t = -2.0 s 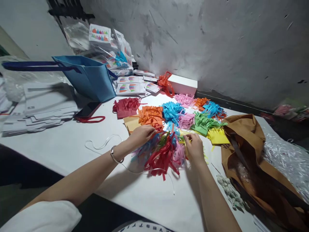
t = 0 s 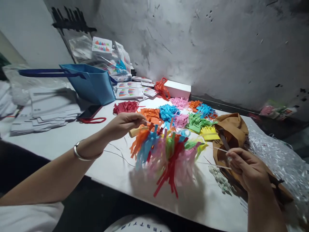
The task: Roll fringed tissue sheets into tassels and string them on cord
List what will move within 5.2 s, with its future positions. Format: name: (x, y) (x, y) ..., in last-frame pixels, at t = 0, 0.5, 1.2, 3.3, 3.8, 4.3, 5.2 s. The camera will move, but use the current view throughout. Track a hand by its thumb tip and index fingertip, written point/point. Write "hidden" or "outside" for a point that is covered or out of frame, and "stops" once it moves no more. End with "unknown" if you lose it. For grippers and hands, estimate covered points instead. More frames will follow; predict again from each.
multicolored tassel garland: (163, 153) (164, 156) (165, 151) (165, 131) stops
yellow tissue tassel: (199, 151) (197, 156) (194, 155) (188, 145) (191, 151) (192, 149) (206, 153)
green tissue tassel: (192, 148) (191, 153) (189, 151) (185, 139) (185, 142) (185, 142) (200, 146)
white cord: (181, 137) (180, 136) (179, 134) (194, 157) (175, 171) (173, 168) (184, 151)
left hand: (144, 124)/(146, 124) (146, 123)/(147, 126) (146, 122)/(146, 122) (169, 140)/(173, 142) (163, 164)/(171, 163) (163, 155)/(168, 154) (170, 145)/(168, 149)
right hand: (231, 153)/(228, 154) (225, 152)/(223, 154) (221, 151)/(218, 154) unknown

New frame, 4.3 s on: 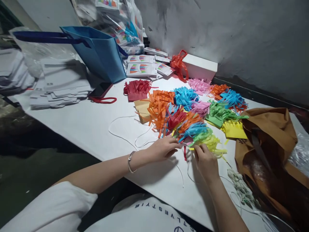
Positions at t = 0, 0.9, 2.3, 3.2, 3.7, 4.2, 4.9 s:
yellow tissue tassel: (211, 146) (232, 157) (215, 177) (215, 185) (258, 203) (248, 203) (223, 197)
green tissue tassel: (203, 138) (224, 148) (198, 167) (212, 168) (252, 180) (243, 181) (220, 170)
white cord: (187, 168) (200, 148) (197, 147) (166, 150) (149, 130) (159, 140) (158, 135)
left hand: (177, 150)/(182, 150) (185, 139)/(182, 142) (196, 139)/(190, 141) (213, 172)/(214, 176) (138, 97)/(136, 98) (172, 117)/(170, 113) (162, 115)/(158, 118)
right hand: (196, 149)/(194, 149) (243, 167)/(241, 162) (219, 177)/(213, 175) (228, 187)/(221, 182) (308, 207)/(301, 203) (266, 200)/(260, 193) unknown

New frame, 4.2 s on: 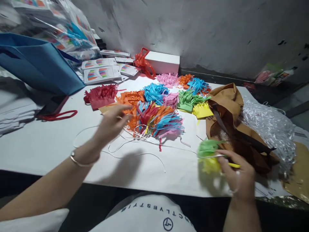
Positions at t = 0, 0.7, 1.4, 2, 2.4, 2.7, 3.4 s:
yellow tissue tassel: (212, 164) (194, 168) (176, 171) (169, 180) (166, 178) (166, 181) (169, 182)
green tissue tassel: (209, 150) (192, 147) (177, 145) (194, 148) stops
white cord: (127, 139) (128, 135) (125, 143) (125, 143) (125, 143) (125, 143) (131, 143)
left hand: (133, 113)/(132, 111) (125, 114)/(123, 119) (179, 161)/(182, 156) (171, 173)/(173, 174) (170, 161)/(171, 169) (171, 167)/(170, 171) (130, 137)/(132, 138)

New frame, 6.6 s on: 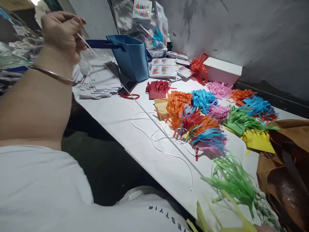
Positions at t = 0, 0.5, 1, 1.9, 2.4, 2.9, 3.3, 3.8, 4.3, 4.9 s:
yellow tissue tassel: hidden hidden (226, 216) (212, 210) (208, 205) (201, 205) (193, 183) (188, 172) stops
green tissue tassel: (234, 182) (234, 182) (234, 182) (234, 182) (234, 182) (234, 182) (234, 182) (234, 182) (219, 209) (207, 209)
white cord: (152, 122) (152, 125) (153, 129) (172, 137) (172, 136) (172, 135) (173, 132) (188, 143) (188, 142) (180, 137)

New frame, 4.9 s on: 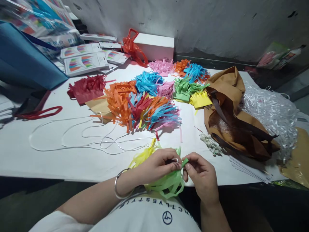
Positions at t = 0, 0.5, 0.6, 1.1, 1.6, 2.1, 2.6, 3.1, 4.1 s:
left hand: (181, 166)/(181, 170) (176, 165)/(179, 168) (177, 165)/(178, 168) (179, 166)/(177, 170) (171, 163)/(178, 165) (177, 164)/(179, 168) (175, 165)/(175, 169) (176, 168)/(173, 161) (164, 165)/(169, 169)
right hand: (184, 164)/(182, 163) (186, 163)/(181, 162) (183, 163)/(181, 163) (183, 167)/(180, 161) (184, 163)/(187, 167) (181, 164)/(184, 170) (179, 167)/(179, 170) (181, 164)/(183, 168) (181, 167)/(177, 167)

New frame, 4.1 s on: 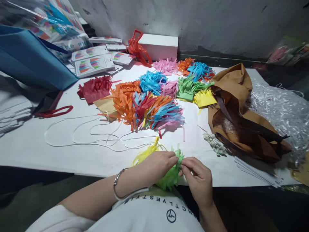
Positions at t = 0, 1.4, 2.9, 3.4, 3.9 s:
green tissue tassel: (171, 173) (171, 179) (172, 178) (171, 180) (169, 180)
left hand: (167, 163)/(171, 167) (172, 165)/(176, 169) (176, 159)/(176, 163) (175, 166)/(175, 171) (172, 167)/(170, 172)
right hand: (183, 165)/(179, 166) (180, 165)/(181, 165) (181, 165)/(184, 169) (179, 168)/(181, 170) (179, 167)/(178, 168)

